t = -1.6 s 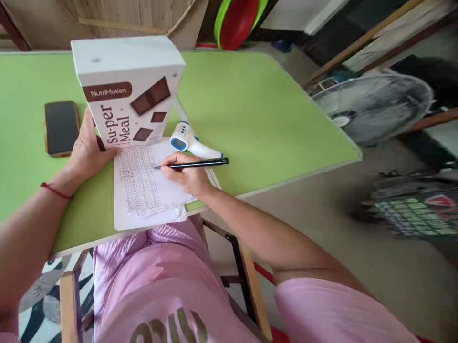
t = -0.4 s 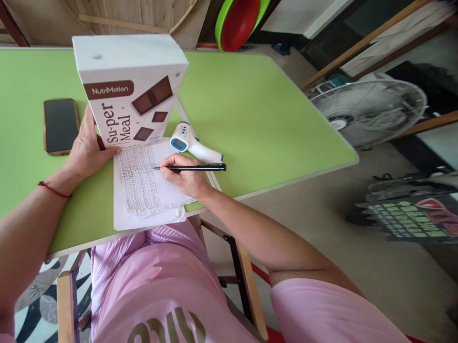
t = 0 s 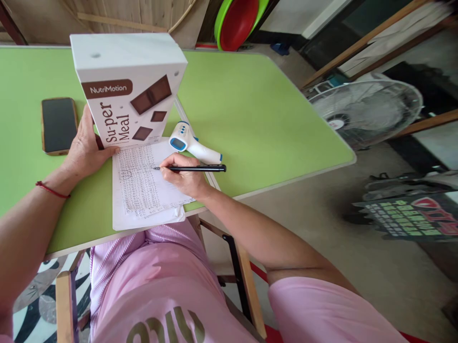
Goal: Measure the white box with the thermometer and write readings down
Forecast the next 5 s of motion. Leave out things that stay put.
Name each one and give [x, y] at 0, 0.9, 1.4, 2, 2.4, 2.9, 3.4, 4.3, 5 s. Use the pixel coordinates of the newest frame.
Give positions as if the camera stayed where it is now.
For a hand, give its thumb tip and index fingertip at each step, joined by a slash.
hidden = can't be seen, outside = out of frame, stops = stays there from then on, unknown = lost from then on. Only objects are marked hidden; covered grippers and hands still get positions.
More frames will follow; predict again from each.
white NutriMotion Super Meal box: [130, 91] [130, 92] [131, 92] [130, 91] [132, 91] [133, 92] [131, 95] [141, 114] [140, 111]
black pen: [190, 169] [191, 169] [194, 167] [194, 167] [192, 168] [183, 178] [175, 184] stops
white and blue infrared thermometer: [191, 144] [191, 144] [191, 144] [191, 144] [191, 144] [191, 144] [187, 143] [157, 178] [155, 182]
left hand: [122, 149]/[106, 108] [123, 148]/[105, 105] [124, 149]/[104, 105] [126, 150]/[105, 104] [126, 149]/[105, 106] [125, 148]/[103, 107] [122, 148]/[104, 111] [124, 161]/[112, 141] [127, 160]/[116, 142]
right hand: [161, 169]/[163, 172] [163, 170]/[166, 172] [166, 167]/[168, 170] [165, 167]/[167, 170] [165, 168]/[166, 171] [171, 162]/[162, 163] [186, 156]/[189, 140] [152, 192]/[150, 195] [146, 192]/[145, 193]

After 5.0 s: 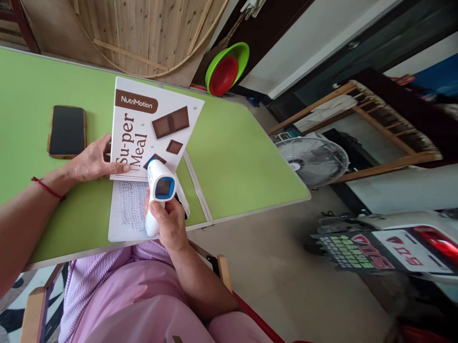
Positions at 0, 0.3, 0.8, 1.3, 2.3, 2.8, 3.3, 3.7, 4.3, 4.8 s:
white NutriMotion Super Meal box: [152, 129] [150, 127] [151, 128] [140, 110] [150, 119] stops
black pen: [180, 204] [180, 204] [180, 204] [180, 204] [181, 196] [197, 188] [189, 188] stops
white and blue infrared thermometer: [159, 193] [159, 192] [184, 187] [185, 161] [186, 166] stops
left hand: [135, 169]/[123, 152] [135, 169]/[123, 151] [132, 168]/[122, 149] [129, 155]/[109, 119] [135, 178]/[120, 127] [134, 177]/[123, 126] [133, 176]/[126, 121] stops
right hand: [149, 203]/[145, 203] [149, 202]/[147, 199] [175, 197]/[171, 189] [181, 170]/[188, 157] [184, 197]/[181, 169] [168, 187]/[165, 185] [162, 186]/[163, 190] stops

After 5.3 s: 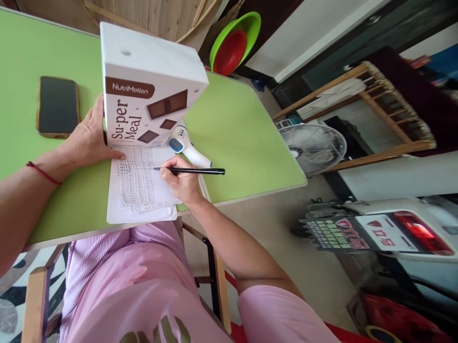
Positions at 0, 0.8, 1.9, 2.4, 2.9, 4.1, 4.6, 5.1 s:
black pen: [190, 170] [192, 169] [191, 169] [168, 180] stops
white and blue infrared thermometer: [187, 147] [187, 147] [187, 147] [187, 147] [185, 144] [155, 164] [154, 165] [192, 141]
left hand: [132, 156]/[120, 98] [131, 160]/[122, 103] [131, 157]/[120, 102] [131, 142]/[117, 105] [125, 138]/[119, 112] [128, 134]/[115, 127] [131, 136]/[113, 126] unknown
right hand: [162, 169]/[163, 172] [165, 167]/[166, 172] [163, 168]/[165, 172] [168, 162]/[154, 164] [182, 155]/[187, 146] [144, 172]/[142, 179] [140, 175]/[141, 176] [179, 161]/[184, 146]

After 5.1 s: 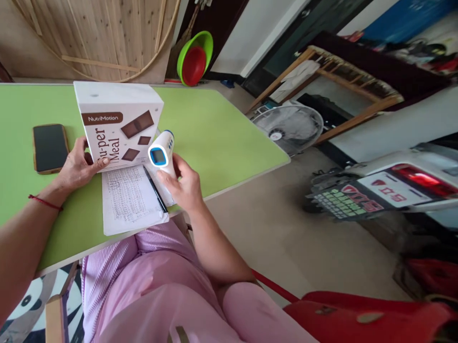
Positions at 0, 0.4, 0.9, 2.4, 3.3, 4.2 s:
black pen: [155, 189] [155, 189] [154, 181] [173, 178] stops
right hand: [158, 173]/[161, 159] [167, 168]/[170, 156] [153, 184]/[148, 177] [149, 183]/[149, 184] [149, 183]/[151, 184] [151, 181]/[153, 183]

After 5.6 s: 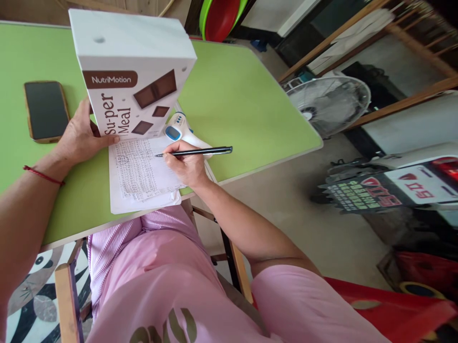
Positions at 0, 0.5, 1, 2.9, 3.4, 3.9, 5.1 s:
black pen: [195, 152] [169, 168] [165, 169] [165, 169] [165, 169] [164, 166] [191, 157]
white and blue infrared thermometer: [185, 134] [185, 134] [205, 120] [186, 137] [180, 129] [184, 134] [184, 134]
right hand: [164, 155]/[165, 157] [172, 146]/[159, 145] [188, 135]/[191, 132] [177, 149]/[176, 140] [179, 142]/[182, 129] [156, 159]/[158, 151] [160, 161]/[162, 162]

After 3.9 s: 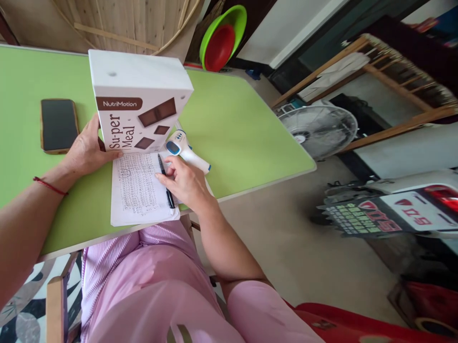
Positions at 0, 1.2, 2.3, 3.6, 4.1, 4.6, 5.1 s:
black pen: [166, 181] [192, 174] [190, 174] [195, 173] stops
right hand: [159, 174]/[160, 165] [162, 176]/[164, 176] stops

